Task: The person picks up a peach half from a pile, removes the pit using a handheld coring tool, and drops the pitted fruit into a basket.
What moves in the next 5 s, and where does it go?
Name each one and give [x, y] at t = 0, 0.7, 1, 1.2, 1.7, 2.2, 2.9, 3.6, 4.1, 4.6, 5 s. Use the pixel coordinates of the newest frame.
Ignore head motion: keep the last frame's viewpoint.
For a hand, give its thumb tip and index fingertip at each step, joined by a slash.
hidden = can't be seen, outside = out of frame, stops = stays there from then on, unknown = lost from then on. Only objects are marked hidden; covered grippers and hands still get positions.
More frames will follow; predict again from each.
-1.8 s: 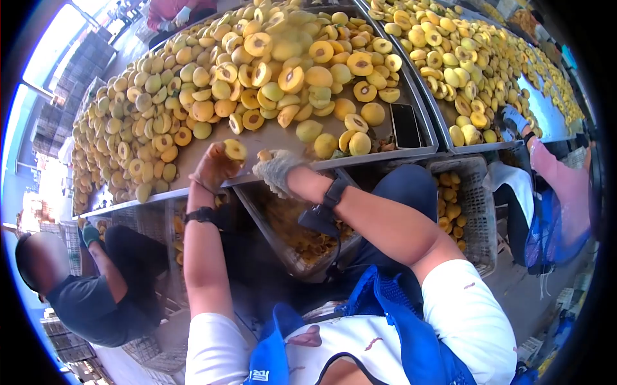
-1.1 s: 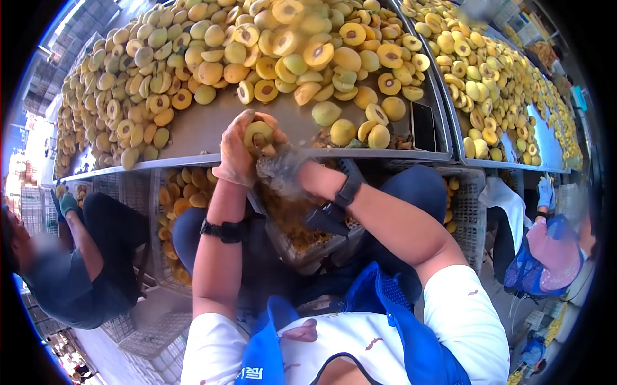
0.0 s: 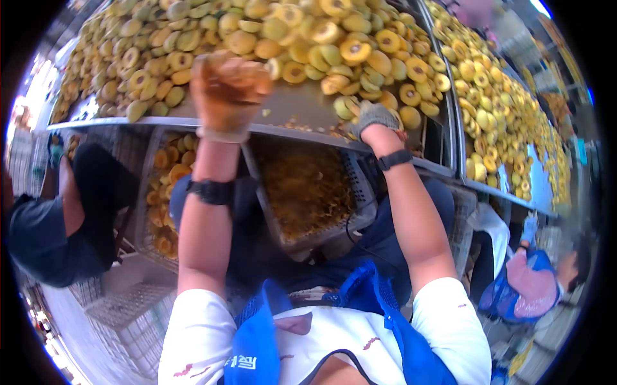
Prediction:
wooden-handled coring tool: [353, 107] [337, 87] [318, 97] [315, 111] [298, 118] [293, 115] [289, 111] [289, 128] [304, 149] [317, 141] [311, 145]
yellow peach half: [366, 109] [306, 99] [299, 96] [306, 93] [299, 98] [295, 104] [294, 103] [159, 111] hidden hidden hidden
yellow peach half: [273, 68] [273, 68] [273, 68] [273, 68] [273, 68] [273, 68] [273, 68] [273, 68] [273, 68] [275, 84] [292, 90]
left hand: [199, 61]/[224, 59] [285, 86]/[304, 84] [304, 91]/[298, 75] [309, 87]/[308, 76] [289, 77]/[301, 87] [283, 69]/[306, 89] [277, 68]/[300, 86] [157, 70]/[151, 84] [268, 64]/[270, 50] [277, 91]/[274, 74] [288, 118]/[279, 98]
right hand: [351, 120]/[362, 110] [321, 97]/[329, 75] [312, 109]/[321, 106] [310, 115]/[318, 108] [302, 128]/[299, 121] [298, 132]/[287, 128] [308, 128]/[288, 136] [287, 130]/[293, 154] [298, 148]/[296, 159] [305, 146]/[302, 153] [296, 149]/[295, 160]

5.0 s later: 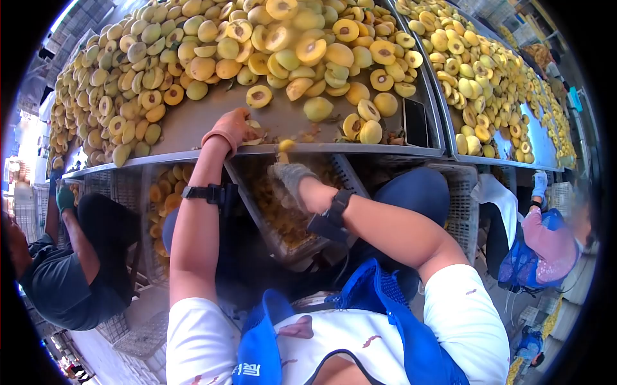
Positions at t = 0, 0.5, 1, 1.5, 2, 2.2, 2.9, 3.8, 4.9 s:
wooden-handled coring tool: [282, 157] [288, 136] [277, 139] [275, 145] [269, 147] [265, 153] [261, 176] [301, 116] [273, 141]
yellow peach half: [255, 105] [280, 113] [261, 121] [263, 123] [264, 126] [262, 133] [248, 131] hidden hidden
yellow peach half: [258, 96] [258, 96] [258, 96] [258, 96] [258, 96] [258, 96] [258, 96] [279, 101] [274, 115]
left hand: [258, 134]/[248, 115] [281, 99]/[288, 96] [246, 93]/[260, 94] [249, 93]/[269, 103] [248, 91]/[274, 111] [262, 101]/[271, 128] [240, 88]/[257, 118] [279, 101]/[274, 92] [272, 103]/[281, 115]
right hand: [269, 165]/[270, 175] [275, 144]/[280, 134] [267, 149]/[271, 144] [261, 167]/[258, 163] [261, 161]/[254, 168] [266, 165]/[262, 179] [266, 198]/[265, 206] [284, 128]/[289, 138] [265, 167]/[262, 166]

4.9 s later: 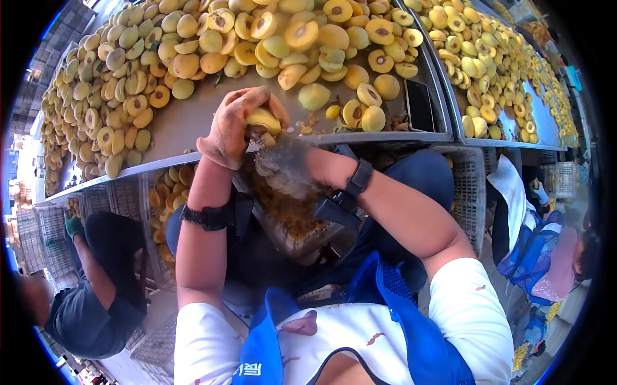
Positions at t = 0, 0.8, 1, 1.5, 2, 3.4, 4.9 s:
wooden-handled coring tool: [267, 140] [252, 188] [252, 175] [252, 170] [254, 173] [267, 136] [255, 147]
yellow peach half: hidden hidden hidden [103, 139] [105, 138] [242, 127] [236, 142]
left hand: [259, 105]/[273, 112] [104, 110]/[110, 101] [115, 126]/[124, 124] [126, 137]/[112, 144] [119, 135]/[112, 147] [240, 99]/[245, 92] [229, 92]/[257, 123]
right hand: [262, 170]/[258, 168] [251, 202]/[259, 209] [250, 190]/[255, 202] [248, 187]/[255, 193] [250, 194]/[256, 197] [252, 148]/[259, 139] [260, 164]/[251, 175]

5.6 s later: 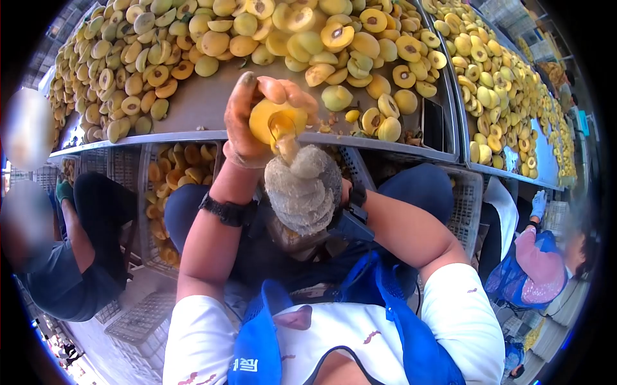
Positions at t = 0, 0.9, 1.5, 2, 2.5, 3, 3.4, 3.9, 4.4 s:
wooden-handled coring tool: [286, 145] [281, 141] [287, 136] [289, 121] [294, 115] [284, 124] [283, 136] [265, 173] [291, 165]
yellow peach half: hidden hidden hidden [263, 99] [284, 103] [277, 108] [283, 117] [252, 121] hidden
left hand: [242, 72]/[271, 99] [122, 106]/[121, 107] [159, 113]/[148, 105] [282, 100]/[279, 73] [282, 89]/[290, 83] [260, 78]/[289, 93] [286, 95]/[297, 115] [216, 84]/[256, 102] [129, 88]/[135, 84]
right hand: [291, 159]/[298, 180] [285, 153]/[300, 170] [286, 156]/[294, 165] [281, 135]/[280, 130] [281, 141]/[278, 140] [276, 152]/[266, 152] [287, 146]/[274, 162] [279, 171]/[267, 190] [271, 168]/[286, 176]

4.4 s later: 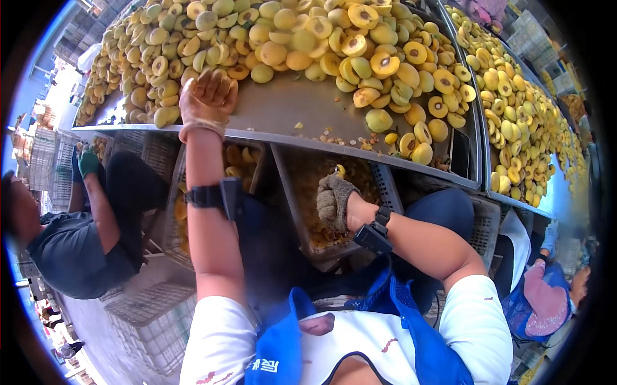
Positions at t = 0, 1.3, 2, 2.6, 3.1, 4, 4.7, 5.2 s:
wooden-handled coring tool: [336, 174] [343, 149] [325, 171] [311, 195] [385, 106] [352, 121] [332, 146] [321, 158]
yellow peach half: hidden [337, 139] [327, 153] [328, 147] [177, 189] hidden hidden hidden
greenish-yellow peach half: [378, 120] [378, 120] [378, 120] [378, 120] [376, 117] [323, 136] [311, 135] [313, 144]
left hand: [196, 76]/[203, 73] [345, 120]/[346, 117] [315, 115]/[337, 141] [319, 112]/[334, 123] [139, 116]/[138, 143] [308, 111]/[336, 108] [297, 101]/[323, 107] [317, 106]/[333, 127]
right hand: [318, 174]/[331, 183] [330, 157]/[326, 149] [311, 191]/[306, 187] [308, 206]/[313, 216] [371, 114]/[375, 110] [343, 125]/[341, 118] [322, 159]/[320, 154] [311, 172]/[305, 171]

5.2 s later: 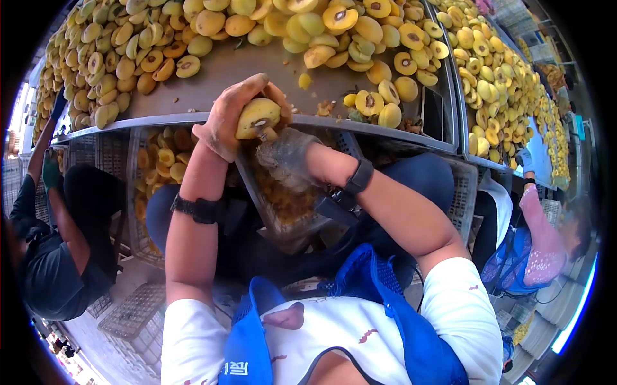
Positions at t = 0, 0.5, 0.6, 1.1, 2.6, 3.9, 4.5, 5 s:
wooden-handled coring tool: [267, 134] [269, 126] [269, 128] [267, 146] [297, 114] [274, 129] [322, 145] [367, 87]
greenish-yellow peach half: [257, 117] [257, 114] [259, 115] [209, 96] hidden hidden hidden hidden
yellow peach half: [369, 103] [369, 103] [369, 103] [369, 103] [274, 108] [264, 109] [97, 168] hidden
yellow peach half: [389, 116] [389, 116] [389, 116] [389, 116] [389, 116] [389, 116] [389, 116] [396, 90]
left hand: [251, 73]/[274, 95] [257, 71]/[278, 97] [253, 72]/[276, 95] [174, 66]/[183, 75] [265, 79]/[285, 85] [251, 73]/[280, 95] [98, 109]/[91, 131] [194, 58]/[221, 57]
right hand: [256, 151]/[249, 151] [277, 144]/[262, 157] [269, 142]/[270, 159] [270, 154]/[287, 174] [285, 130]/[299, 123] [272, 143]/[280, 161] [325, 155]/[325, 146] [351, 102]/[361, 90]

